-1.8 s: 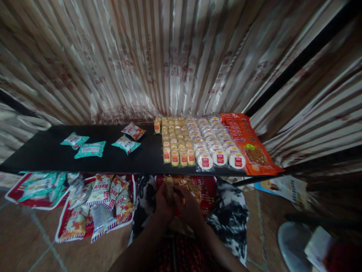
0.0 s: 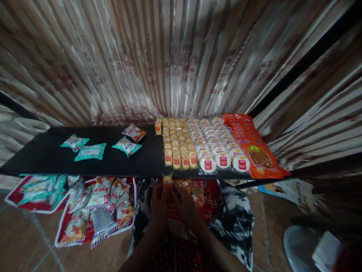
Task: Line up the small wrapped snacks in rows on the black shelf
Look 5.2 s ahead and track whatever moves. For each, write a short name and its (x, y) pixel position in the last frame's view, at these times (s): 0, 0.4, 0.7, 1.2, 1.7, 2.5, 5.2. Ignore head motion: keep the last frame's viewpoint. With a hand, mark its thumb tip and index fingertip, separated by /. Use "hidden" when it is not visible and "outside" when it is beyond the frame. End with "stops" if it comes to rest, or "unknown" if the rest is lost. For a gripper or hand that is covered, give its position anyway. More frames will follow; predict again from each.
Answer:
small yellow wrapped snack with red label: (167, 184) (161, 174) (157, 168) (155, 160) (153, 157) (154, 149) hidden
left hand: (167, 190)/(164, 185) (161, 181)/(159, 176) (156, 173)/(154, 170) (152, 165)/(152, 161) (152, 162)/(151, 159) (153, 152)/(153, 150) unknown
right hand: (174, 192)/(170, 185) (168, 186)/(163, 176) (161, 182)/(158, 171) (157, 172)/(156, 162) (156, 170)/(155, 160) (154, 155)/(155, 150) (154, 138)/(153, 134)

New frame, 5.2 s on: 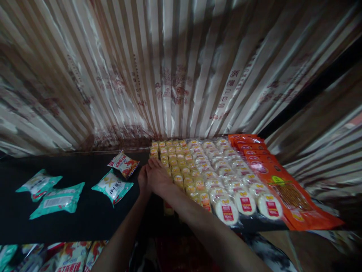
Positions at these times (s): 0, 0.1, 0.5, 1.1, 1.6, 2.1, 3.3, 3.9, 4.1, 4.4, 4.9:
right hand: (147, 172)/(146, 166) (149, 170)/(147, 164) (153, 170)/(149, 165) (173, 151)/(171, 144) (173, 153)/(171, 146) (172, 154)/(171, 147) (173, 154)/(171, 147) (179, 150)/(176, 144) (181, 153)/(177, 147) (182, 162)/(177, 154) (189, 201)/(191, 184)

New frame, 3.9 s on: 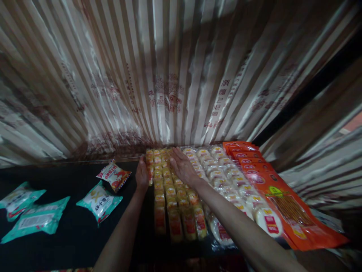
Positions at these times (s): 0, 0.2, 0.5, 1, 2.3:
left hand: (142, 162)/(143, 157) (142, 170)/(143, 164) (147, 190)/(150, 180) (160, 215)/(153, 197) (163, 218)/(154, 199)
right hand: (171, 159)/(168, 153) (172, 164)/(169, 157) (173, 174)/(169, 164) (181, 218)/(182, 199) (180, 219)/(182, 198)

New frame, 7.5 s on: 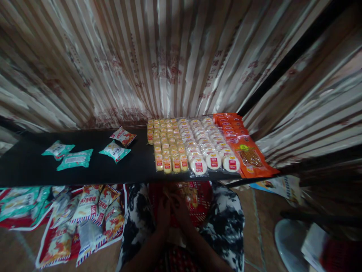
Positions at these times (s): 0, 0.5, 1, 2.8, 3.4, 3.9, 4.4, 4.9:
left hand: (168, 200)/(168, 195) (169, 200)/(169, 198) (167, 204)/(167, 200) (168, 205)/(170, 202) (171, 206)/(168, 202) (170, 207)/(169, 200) (168, 210)/(167, 201) (163, 208)/(162, 202)
right hand: (170, 201)/(168, 196) (169, 204)/(167, 199) (173, 206)/(171, 199) (174, 208)/(170, 204) (174, 207)/(172, 202) (174, 207)/(173, 202) (174, 207)/(172, 202) (172, 208)/(169, 200)

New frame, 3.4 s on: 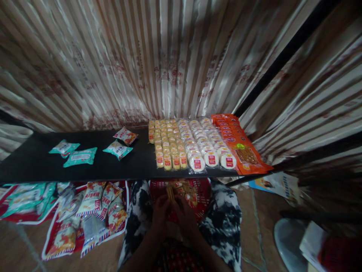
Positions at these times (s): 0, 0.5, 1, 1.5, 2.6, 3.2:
small yellow wrapped snack with red label: (170, 193) (172, 193) (170, 195) (166, 193) (147, 166) (147, 159)
left hand: (171, 199)/(169, 197) (170, 201)/(170, 195) (169, 204)/(167, 197) (164, 202)/(162, 197) (146, 173)/(144, 169) (146, 164)/(144, 163)
right hand: (174, 201)/(172, 197) (174, 201)/(173, 198) (174, 201)/(172, 197) (172, 202)/(169, 195) (153, 179)/(150, 169) (149, 172)/(149, 162)

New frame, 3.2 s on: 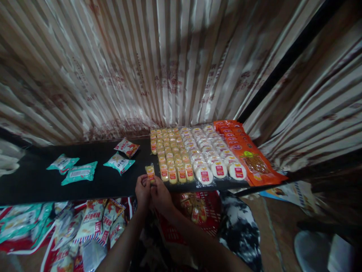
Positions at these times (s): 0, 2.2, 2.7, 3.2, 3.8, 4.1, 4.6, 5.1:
small yellow wrapped snack with red label: (150, 173) (154, 153) (154, 153) (154, 150) (155, 152) stops
left hand: (149, 179)/(148, 177) (152, 160)/(152, 157) (151, 158)/(152, 153) unknown

